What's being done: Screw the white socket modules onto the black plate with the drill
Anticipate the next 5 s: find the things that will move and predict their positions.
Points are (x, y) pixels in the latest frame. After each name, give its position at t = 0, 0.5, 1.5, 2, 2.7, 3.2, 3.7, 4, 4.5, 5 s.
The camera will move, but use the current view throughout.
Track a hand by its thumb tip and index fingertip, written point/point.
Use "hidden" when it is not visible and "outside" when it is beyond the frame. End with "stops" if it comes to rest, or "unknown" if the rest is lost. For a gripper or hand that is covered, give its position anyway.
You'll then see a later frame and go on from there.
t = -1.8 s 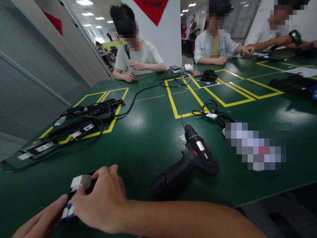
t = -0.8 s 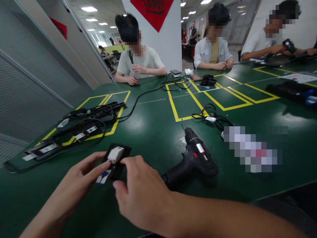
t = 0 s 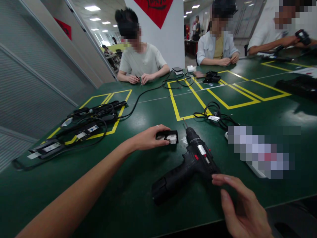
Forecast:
black cordless drill: (197, 161) (197, 161) (107, 192) (108, 193) (110, 194) (110, 200) (113, 202) (112, 204) (111, 203) (112, 202)
left hand: (169, 143)/(173, 131) (198, 183)/(194, 156) (122, 208)/(145, 186) unknown
right hand: (224, 195)/(225, 179) (228, 188)/(231, 170) (235, 179)/(240, 165) (177, 124)/(177, 122) (177, 130)/(177, 129) stops

